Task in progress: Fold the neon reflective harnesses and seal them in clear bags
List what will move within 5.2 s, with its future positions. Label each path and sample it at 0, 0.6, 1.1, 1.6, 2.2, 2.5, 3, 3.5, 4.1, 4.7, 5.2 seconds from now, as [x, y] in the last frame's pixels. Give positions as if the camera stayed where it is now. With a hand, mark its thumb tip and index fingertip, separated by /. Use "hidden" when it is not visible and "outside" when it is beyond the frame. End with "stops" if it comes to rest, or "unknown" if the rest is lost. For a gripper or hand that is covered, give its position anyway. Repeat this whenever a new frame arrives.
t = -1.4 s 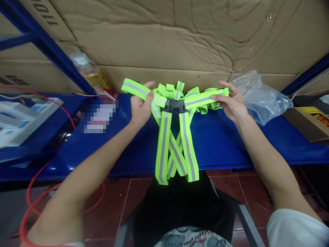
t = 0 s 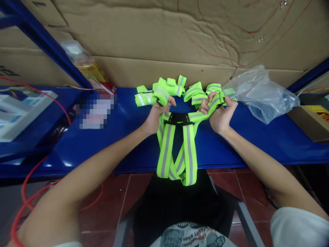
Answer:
neon reflective harness: [179, 136] [179, 141] [177, 143] [178, 143] [182, 144] [181, 143] [183, 140] [182, 141] [183, 141] [182, 143] [178, 144]
left hand: [170, 104]/[173, 107] [185, 128]/[187, 112] [190, 130]/[184, 115] [171, 115]/[166, 118] [178, 125]/[177, 122] [177, 122]/[172, 117] [178, 118]/[174, 114] [178, 118]/[181, 109] [179, 117]/[183, 108] [176, 125]/[180, 120] [176, 122]/[173, 111]
right hand: [226, 91]/[206, 103] [199, 108]/[199, 110] [187, 120]/[184, 119] [186, 121]/[184, 119] [187, 125]/[186, 119] [189, 122]/[190, 119] [190, 120]/[190, 102] [190, 119]/[185, 111] [191, 117]/[187, 110] [189, 123]/[188, 119] [189, 123]/[193, 116]

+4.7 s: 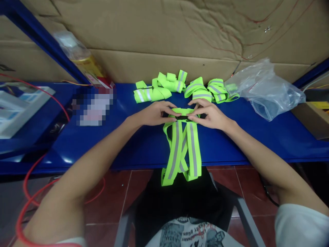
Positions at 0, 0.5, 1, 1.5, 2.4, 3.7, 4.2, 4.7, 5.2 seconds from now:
neon reflective harness: [182, 140] [178, 141] [178, 140] [182, 139] [185, 135] [186, 120] [188, 119] [187, 120] [185, 113]
left hand: [176, 122]/[180, 117] [176, 119]/[173, 107] [176, 122]/[179, 107] [181, 116]/[180, 107] [178, 118]/[182, 114] [181, 121]/[179, 107] [178, 119]/[179, 114] [169, 126]/[180, 118] [178, 119]/[180, 101]
right hand: [189, 119]/[188, 116] [189, 120]/[193, 112] [195, 117]/[190, 113] [192, 123]/[186, 108] [190, 119]/[189, 107] [189, 122]/[190, 108] [192, 122]/[193, 116] [191, 127]/[187, 110] [189, 123]/[190, 107]

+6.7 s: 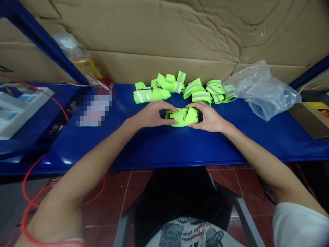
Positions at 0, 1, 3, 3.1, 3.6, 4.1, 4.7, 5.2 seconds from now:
neon reflective harness: [184, 117] [183, 114] [246, 71] [246, 76] [278, 53] [206, 91] [190, 121] [189, 127]
clear zip bag: [244, 78] [244, 78] [244, 78] [242, 82] [245, 61] [178, 85] [166, 77] [170, 93]
left hand: [177, 124]/[178, 113] [181, 122]/[182, 109] [178, 106]/[175, 102] [180, 108]/[177, 103] [181, 109]/[178, 104] [173, 99]/[168, 94] [165, 103]/[168, 100] [172, 112]/[176, 106]
right hand: [189, 126]/[185, 108] [189, 122]/[183, 107] [238, 77]/[246, 67] [240, 81]/[250, 71] [274, 58]/[268, 58] [207, 90]/[204, 90] [188, 129]/[186, 122] [186, 134]/[185, 129]

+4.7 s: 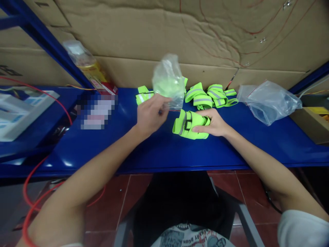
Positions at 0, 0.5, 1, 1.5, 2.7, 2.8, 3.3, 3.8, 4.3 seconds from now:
neon reflective harness: [191, 125] [190, 131] [194, 130] [196, 129] [193, 118] [193, 118] [193, 116] [191, 114] [186, 114]
clear zip bag: [169, 82] [172, 97] [175, 101] [177, 103] [169, 91] [170, 89] [181, 91] [182, 98] [180, 99]
left hand: [167, 107]/[170, 104] [174, 115]/[178, 109] [175, 118]/[182, 114] [178, 121]/[183, 120] [177, 117]/[193, 104] [177, 117]/[194, 105] [176, 116]/[185, 105] [185, 126]/[197, 111] [190, 124]/[188, 108]
right hand: [190, 132]/[187, 125] [188, 138]/[186, 132] [192, 136]/[190, 131] [192, 132]/[196, 132] [186, 115]/[188, 104] [187, 114]/[188, 102] [188, 111]/[198, 107] [190, 107]/[195, 100] [193, 111]/[187, 102]

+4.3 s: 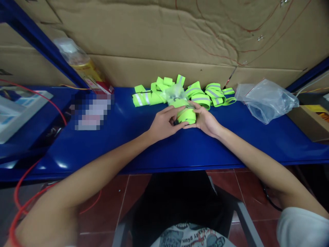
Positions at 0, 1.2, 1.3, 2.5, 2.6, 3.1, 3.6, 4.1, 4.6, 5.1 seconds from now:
neon reflective harness: [185, 113] [180, 109] [180, 108] [177, 110] [176, 109] [177, 108] [181, 110] [183, 108] stops
clear zip bag: [177, 98] [178, 100] [178, 101] [177, 107] [177, 107] [177, 110] [181, 112] stops
left hand: [188, 124]/[187, 107] [182, 118]/[183, 108] [182, 118]/[182, 108] [184, 118]/[182, 117] [183, 117]/[180, 118] [181, 124]/[183, 123] [182, 121]/[182, 114] [177, 120]/[176, 121] [172, 125]/[175, 125] [165, 126]/[170, 128]
right hand: [191, 111]/[185, 101] [187, 110]/[185, 100] [187, 109]/[185, 100] [186, 117]/[182, 110] [186, 120]/[182, 113] [186, 126]/[188, 121] [190, 125]/[180, 118] [187, 122]/[179, 118] [192, 123]/[180, 115] [189, 129]/[188, 127]

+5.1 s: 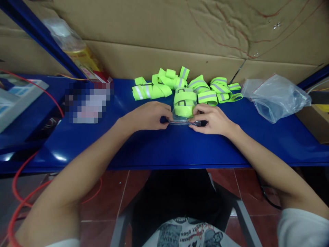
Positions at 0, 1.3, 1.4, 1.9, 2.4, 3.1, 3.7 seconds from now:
left hand: [166, 122]/[172, 124] [182, 120]/[180, 120] [180, 117]/[179, 119] [178, 119]/[176, 119] [178, 117]/[177, 118] [178, 117]/[177, 119] [182, 119]/[182, 118]
right hand: [191, 126]/[190, 124] [185, 121]/[187, 120] [186, 120]/[188, 119] [188, 119]/[189, 120] [190, 117]/[191, 120] [191, 118]/[191, 120] [193, 118]/[191, 121]

